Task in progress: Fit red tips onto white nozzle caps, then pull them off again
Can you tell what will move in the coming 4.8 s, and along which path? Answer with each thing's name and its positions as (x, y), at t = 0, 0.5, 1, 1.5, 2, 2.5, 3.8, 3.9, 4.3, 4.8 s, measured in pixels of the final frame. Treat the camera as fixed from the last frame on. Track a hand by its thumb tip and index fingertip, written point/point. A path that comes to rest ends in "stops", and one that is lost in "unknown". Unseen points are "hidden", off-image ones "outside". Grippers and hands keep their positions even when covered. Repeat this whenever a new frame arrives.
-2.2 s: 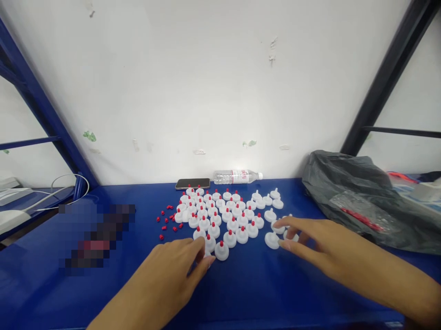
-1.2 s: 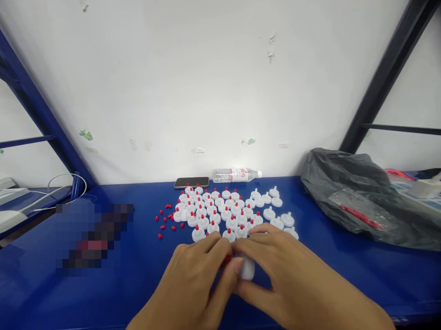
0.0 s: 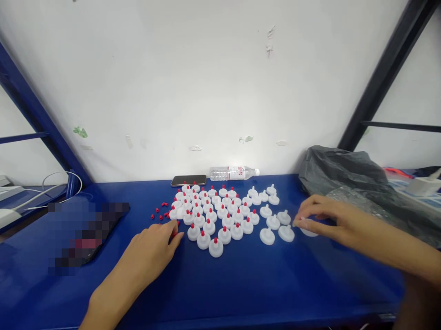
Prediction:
white nozzle cap: (309, 229) (300, 230) stops
white nozzle cap: (216, 248) (216, 248) (223, 251) (239, 256) (242, 268) (255, 213) (292, 215) stops
white nozzle cap: (203, 241) (203, 241) (203, 241) (203, 241) (203, 241) (203, 241) (203, 241) (206, 243) (224, 243) (227, 240)
small red tip: (216, 240) (216, 240) (222, 245) (225, 251) hidden hidden hidden hidden hidden hidden
small red tip: (203, 233) (203, 233) (203, 233) (203, 233) (203, 233) (203, 233) (203, 233) (205, 237) (207, 239) (187, 239)
left hand: (178, 232)/(174, 239) (182, 222)/(179, 232) (220, 248)/(219, 254) (229, 250)/(232, 270) (229, 269)/(236, 277) (195, 245)/(200, 289) (202, 234)/(199, 232) (203, 238)/(202, 237) (217, 236)/(215, 250) (200, 233)/(200, 259)
right hand: (296, 220)/(294, 224) (301, 218)/(291, 215) (280, 233)/(267, 219) (231, 272)/(234, 269) (236, 272)/(245, 277) (265, 211)/(247, 205) (291, 197)/(288, 199) (285, 195)/(283, 197) (221, 263)/(214, 237) (230, 240)/(220, 227)

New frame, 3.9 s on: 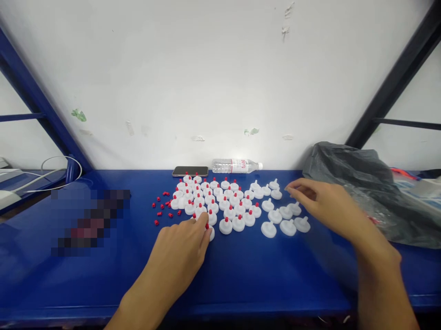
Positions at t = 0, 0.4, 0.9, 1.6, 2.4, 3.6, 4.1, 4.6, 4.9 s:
white nozzle cap: (209, 233) (230, 233) (232, 230) (300, 190) (285, 200) stops
white nozzle cap: (249, 219) (249, 219) (249, 219) (249, 219) (249, 219) (224, 246) (214, 228) (221, 225) (220, 225)
small red tip: (207, 226) (212, 228) (190, 228) (172, 228) (170, 216) hidden hidden hidden hidden
small red tip: (250, 212) (250, 212) (250, 212) (250, 212) (250, 212) hidden (200, 223) hidden hidden
left hand: (205, 228)/(204, 227) (222, 225)/(219, 239) (205, 222)/(204, 247) (172, 232)/(175, 235) (174, 216)/(175, 215) (223, 252)/(231, 236) (228, 226)/(216, 224) (215, 219)/(216, 235) (207, 211)/(199, 249)
right hand: (291, 189)/(288, 192) (226, 252)/(218, 226) (235, 231)/(225, 217) (301, 189)/(301, 188) (303, 188)/(293, 184) (228, 233)/(225, 233) (220, 240)/(198, 216) (222, 237)/(209, 216) (232, 221)/(219, 207)

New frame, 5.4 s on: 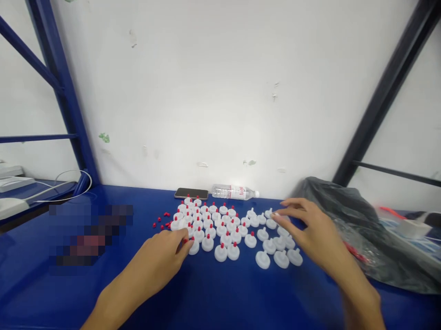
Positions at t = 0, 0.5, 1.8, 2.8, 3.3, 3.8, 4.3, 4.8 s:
white nozzle cap: (277, 215) (277, 227) hidden hidden hidden hidden hidden hidden
white nozzle cap: (193, 247) (193, 247) (206, 242) (300, 226) (297, 240) (301, 250) stops
white nozzle cap: (221, 253) (221, 253) (221, 253) (221, 253) (221, 253) (221, 253) (221, 263) (230, 245)
left hand: (189, 239)/(185, 255) (183, 243)/(182, 252) (204, 238)/(202, 247) (190, 244)/(186, 256) (194, 240)/(200, 234) (220, 261)/(230, 243) (218, 258)/(221, 259) (221, 243)/(221, 250)
right hand: (278, 215)/(276, 215) (282, 226)/(274, 225) (245, 236)/(240, 217) (291, 221)/(291, 224) (294, 234)/(291, 237) (297, 240)/(290, 236) (282, 218)/(275, 217) (223, 258)/(216, 236)

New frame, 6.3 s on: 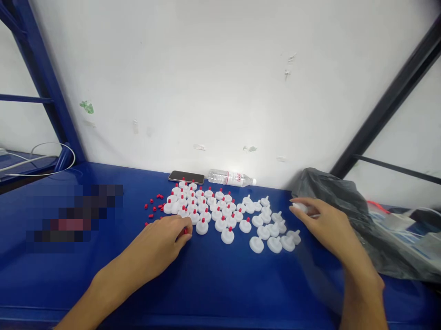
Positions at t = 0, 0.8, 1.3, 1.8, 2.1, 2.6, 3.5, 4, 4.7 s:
white nozzle cap: (300, 208) (293, 225) hidden hidden hidden hidden hidden hidden hidden
white nozzle cap: (245, 226) (245, 226) (245, 226) (250, 232) (245, 222) (217, 252) (220, 232) (217, 231) (256, 215)
small red tip: (248, 219) (248, 219) (248, 219) (253, 227) (240, 232) (210, 243) hidden hidden hidden
left hand: (188, 231)/(187, 242) (186, 235)/(187, 239) (185, 228)/(182, 235) (176, 215)/(175, 218) (190, 221)/(192, 201) (219, 257)/(217, 256) (215, 228)/(213, 249) (215, 222)/(198, 255) (176, 228)/(178, 240)
right hand: (294, 207)/(293, 204) (294, 219)/(290, 222) (278, 204)/(274, 206) (254, 226)/(253, 229) (251, 217)/(251, 220) (217, 247)/(211, 246) (216, 248)/(213, 224) (220, 237)/(208, 224) (250, 214)/(251, 212)

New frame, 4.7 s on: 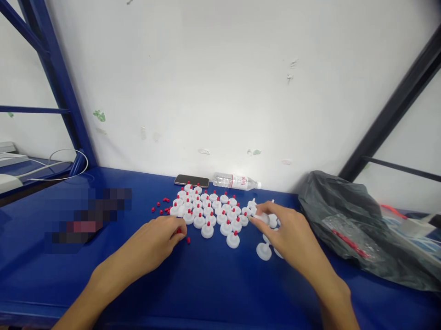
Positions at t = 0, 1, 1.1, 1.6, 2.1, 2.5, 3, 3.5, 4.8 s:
white nozzle cap: (233, 240) (227, 244) (218, 249) (225, 241) (230, 240) (274, 215) (241, 254) (243, 248) (243, 248)
white nozzle cap: (226, 229) (226, 229) (226, 229) (226, 229) (226, 229) (226, 229) (226, 229) (226, 229) (214, 224)
small red tip: (236, 233) (231, 237) (229, 237) (218, 235) hidden hidden hidden hidden hidden
small red tip: (228, 222) (228, 222) (228, 222) (228, 222) (228, 222) (228, 222) (228, 222) (228, 222) (212, 211)
left hand: (182, 232)/(184, 243) (209, 239)/(213, 236) (221, 255)/(223, 248) (225, 239)/(221, 247) (227, 243)/(221, 262) (189, 216)/(176, 238) (191, 237)/(192, 244) (174, 224)/(177, 225) (221, 230)/(222, 217)
right hand: (255, 217)/(256, 216) (235, 240)/(231, 241) (228, 246)/(227, 247) (229, 234)/(220, 230) (221, 250)/(216, 236) (269, 215)/(268, 210) (238, 249)/(236, 250) (241, 235)/(234, 218) (229, 243)/(217, 211)

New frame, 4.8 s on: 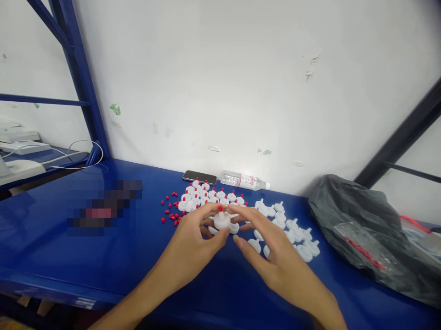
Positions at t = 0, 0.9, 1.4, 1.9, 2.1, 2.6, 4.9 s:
white nozzle cap: (222, 220) (237, 230) (238, 228) (240, 236) (237, 240) (231, 243) (231, 243)
small red tip: (220, 208) hidden hidden hidden (184, 223) (174, 241) hidden
left hand: (231, 226)/(232, 214) (227, 228)/(229, 241) (216, 222)/(208, 245) (193, 225)/(191, 235) (186, 227)/(183, 237) (174, 244)/(174, 250) unknown
right hand: (239, 240)/(228, 207) (232, 235)/(232, 218) (244, 226)/(245, 217) (235, 237)/(235, 236) (233, 241)/(231, 240) (254, 219)/(247, 213) (253, 217)/(249, 218)

